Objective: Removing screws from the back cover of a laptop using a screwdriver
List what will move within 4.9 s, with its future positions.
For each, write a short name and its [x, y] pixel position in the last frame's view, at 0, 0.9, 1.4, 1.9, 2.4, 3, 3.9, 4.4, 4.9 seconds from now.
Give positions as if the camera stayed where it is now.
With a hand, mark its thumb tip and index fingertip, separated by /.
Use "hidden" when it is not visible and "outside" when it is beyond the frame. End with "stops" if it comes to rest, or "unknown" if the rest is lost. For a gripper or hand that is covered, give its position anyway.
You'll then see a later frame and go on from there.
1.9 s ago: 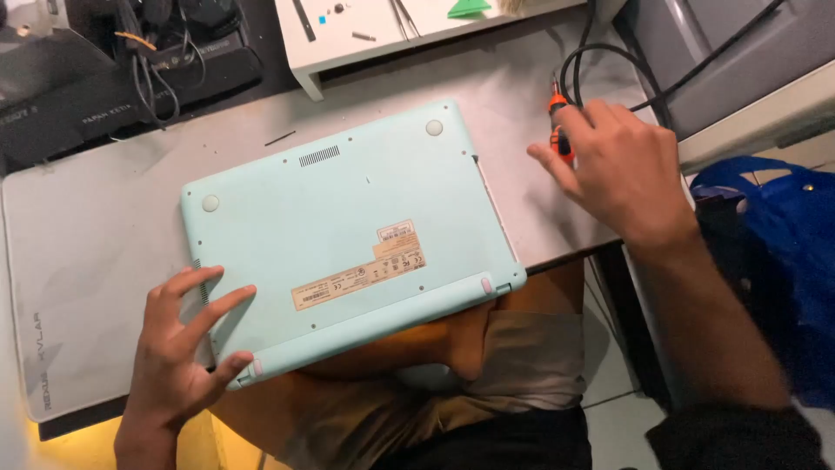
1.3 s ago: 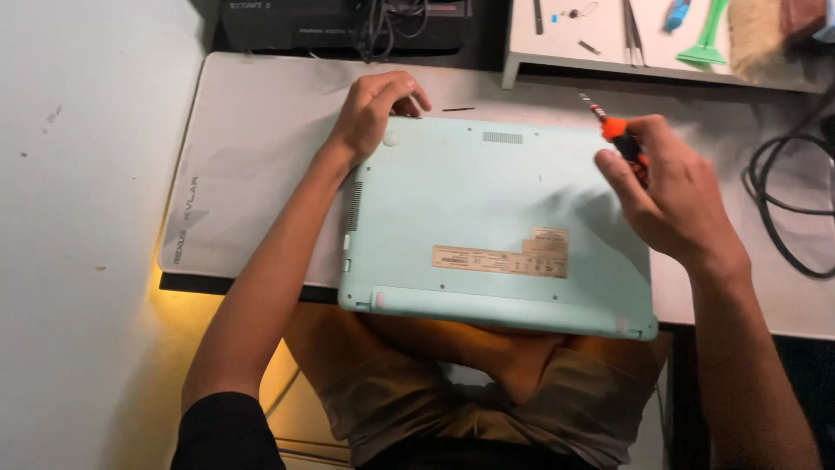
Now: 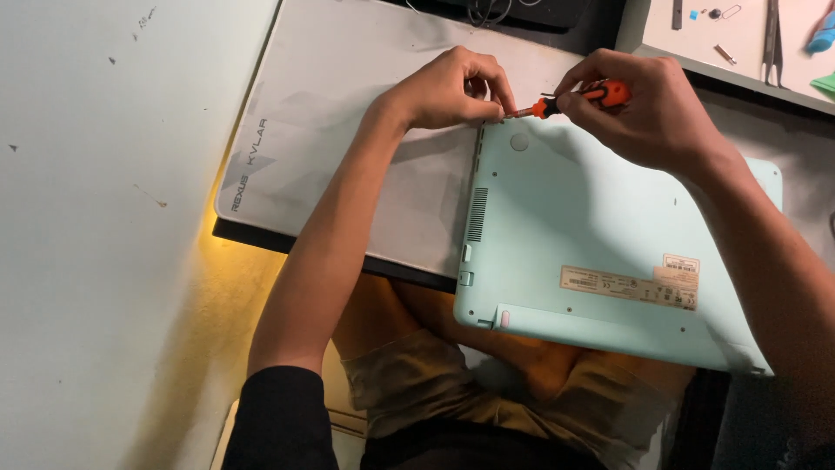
orange and black screwdriver: [574, 101] [522, 85] [511, 99] [515, 90] [513, 81] [523, 93] [510, 83] [529, 91] [523, 82]
left hand: [497, 117]/[507, 119] [491, 123]/[505, 121] [508, 105]/[509, 112] [486, 104]/[506, 106] [490, 97]/[505, 99] [485, 104]/[506, 109] [501, 100]/[509, 86] [515, 90]/[511, 85] [487, 397]/[475, 397]
right hand: [569, 102]/[569, 94] [514, 73]/[549, 78] [511, 86]/[526, 94] [509, 89]/[520, 86] [500, 101]/[513, 63] [509, 63]/[551, 82] [458, 98]/[527, 69] [492, 83]/[544, 51] [512, 83]/[517, 54]

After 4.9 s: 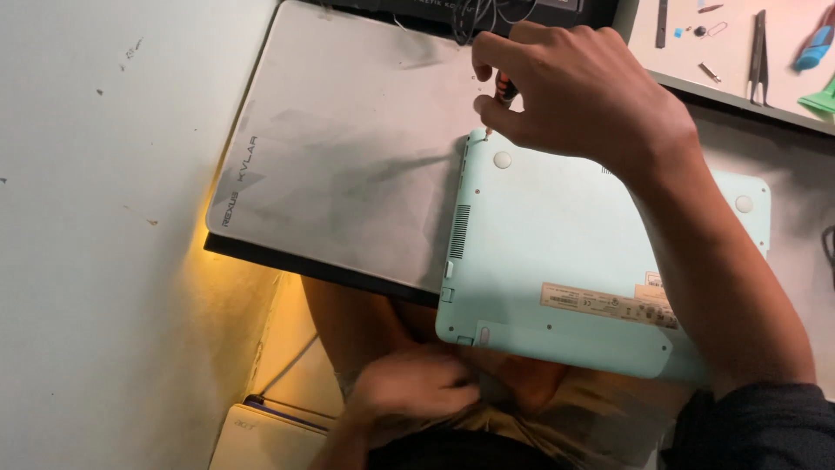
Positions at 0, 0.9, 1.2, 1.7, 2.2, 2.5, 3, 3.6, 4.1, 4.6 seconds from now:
orange and black screwdriver: [502, 94] [509, 89] [509, 99] [500, 112] [489, 90] [497, 102] [509, 101] [519, 93] [502, 95] [500, 100]
left hand: [467, 394]/[457, 395] [495, 404]/[502, 400] [492, 408]/[505, 405] [428, 172]/[407, 193] [494, 105]/[483, 95] [476, 110]/[478, 101] [510, 120]/[496, 120] [501, 117]/[504, 114] [484, 105]/[481, 105] [501, 119]/[490, 110]
right hand: [493, 95]/[497, 68] [506, 75]/[510, 62] [489, 73]/[514, 74] [474, 93]/[517, 108] [487, 101]/[484, 76] [492, 79]/[513, 80] [500, 112]/[513, 85] [497, 74]/[531, 63] [493, 96]/[493, 74] [487, 118]/[509, 79]

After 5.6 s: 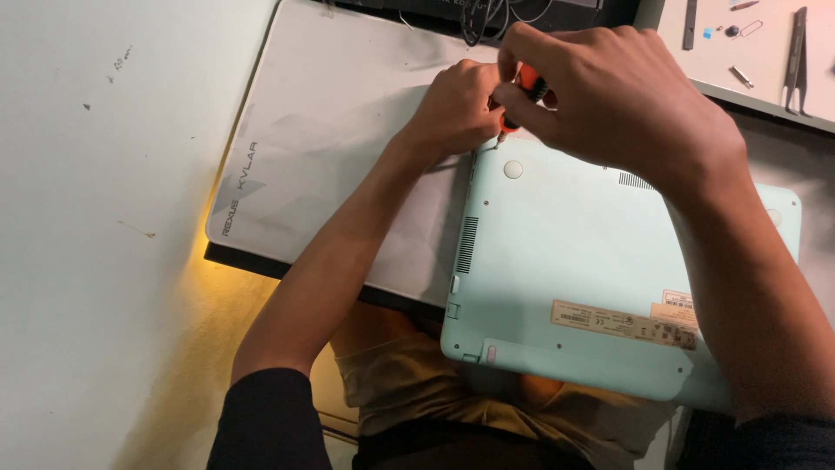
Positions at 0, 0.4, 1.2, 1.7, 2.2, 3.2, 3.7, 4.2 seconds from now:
orange and black screwdriver: [519, 99] [520, 101] [516, 94] [518, 94] [521, 94] [755, 137] [726, 160] [681, 135]
left hand: [501, 105]/[495, 108] [506, 116]/[491, 118] [512, 118]/[497, 113] [524, 103]/[491, 127] [486, 142]/[494, 142] [523, 98]/[503, 106] [557, 90]/[542, 95] [598, 116]/[607, 142]
right hand: [513, 83]/[528, 64] [533, 115]/[512, 66] [491, 83]/[526, 63] [487, 93]/[526, 61] [523, 108]/[512, 65] [748, 115]/[792, 99] [716, 156]/[752, 141] [663, 123]/[709, 110]

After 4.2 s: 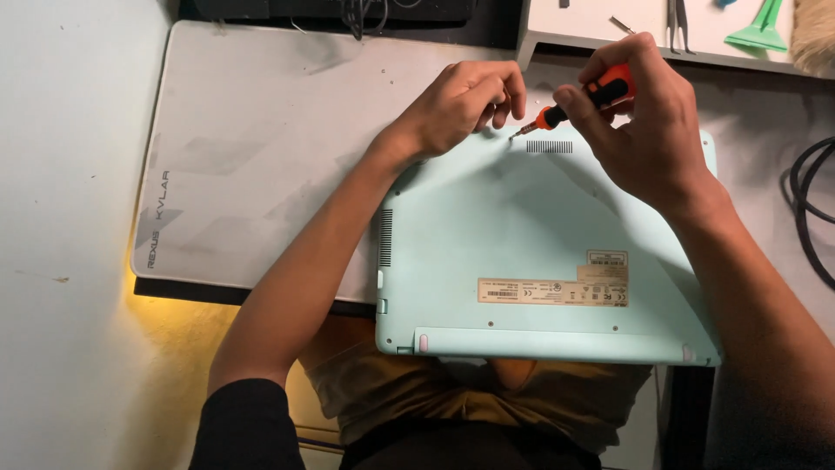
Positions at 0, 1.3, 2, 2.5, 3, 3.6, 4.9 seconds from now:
orange and black screwdriver: [581, 102] [529, 114] [533, 94] [524, 94] [529, 91] [536, 89] [536, 82]
left hand: [496, 96]/[513, 121] [498, 89]/[505, 118] [513, 73]/[514, 120] [489, 78]/[505, 108] [488, 84]/[510, 114] [483, 92]/[511, 112] [512, 111]/[522, 118]
right hand: [564, 92]/[600, 73] [531, 131]/[527, 98] [506, 91]/[551, 81] [510, 89]/[534, 86] [515, 94]/[542, 78] [535, 94]/[548, 90] [503, 68]/[560, 57]

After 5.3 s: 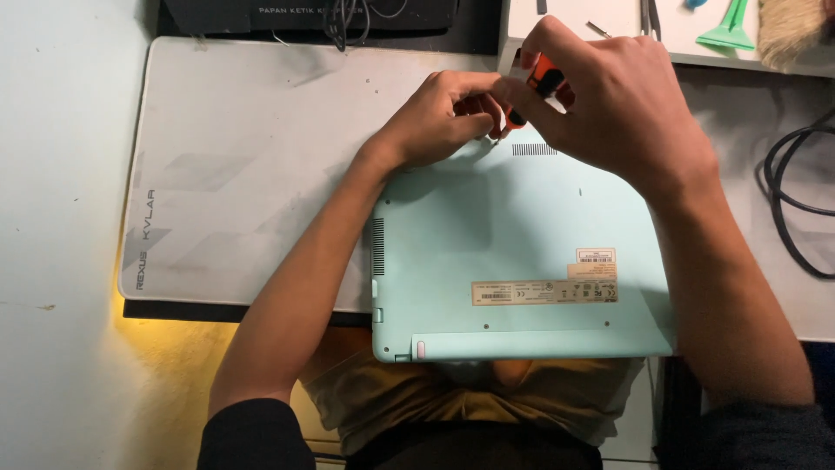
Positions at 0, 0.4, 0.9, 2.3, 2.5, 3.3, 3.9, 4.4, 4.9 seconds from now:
left hand: [491, 125]/[509, 120] [492, 126]/[514, 120] [523, 142]/[514, 110] [515, 126]/[528, 91] [517, 134]/[511, 115] [520, 133]/[523, 105] [510, 135]/[514, 117] [520, 138]/[516, 114] [520, 144]/[508, 121]
right hand: [512, 80]/[535, 63] [524, 91]/[520, 58] [528, 88]/[512, 47] [519, 99]/[511, 54] [505, 92]/[500, 46] [530, 106]/[502, 55] [494, 93]/[501, 48] [523, 104]/[502, 50] [491, 85]/[506, 37]

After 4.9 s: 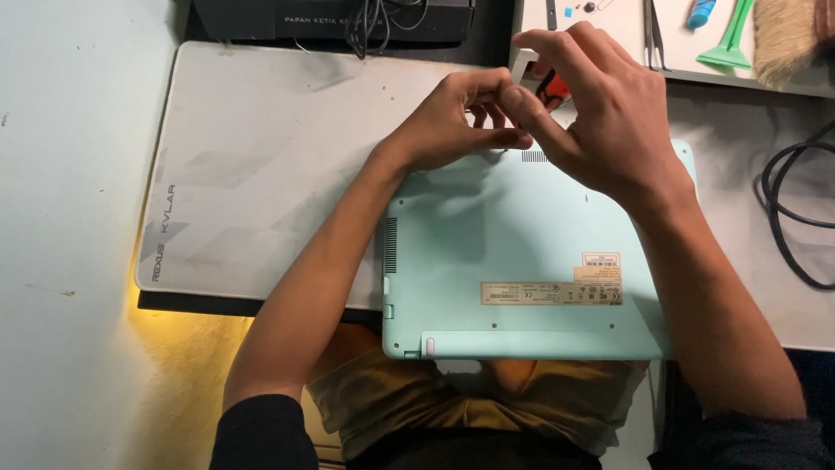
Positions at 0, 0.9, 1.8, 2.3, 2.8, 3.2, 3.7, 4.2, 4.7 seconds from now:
orange and black screwdriver: [548, 91] [530, 89] [536, 94] [534, 87] [554, 89] [535, 88] [565, 72] [540, 76] [531, 81]
small metal screw: [505, 150] [505, 148] [506, 149] [509, 147] [508, 148] [507, 148] [512, 121] [479, 114] [439, 110]
left hand: [529, 147]/[519, 124] [523, 139]/[530, 119] [522, 135]/[525, 131] [513, 140]/[506, 128] [521, 146]/[514, 132] [509, 129]/[510, 128] [508, 125]/[517, 124] [443, 105]/[461, 85] [425, 103]/[432, 95]
right hand: [505, 87]/[520, 42] [537, 98]/[518, 44] [511, 113]/[517, 45] [535, 96]/[534, 46] [524, 76]/[550, 33] [523, 106]/[529, 49] [556, 72]/[569, 30] [533, 77]/[546, 45] [526, 76]/[543, 48]

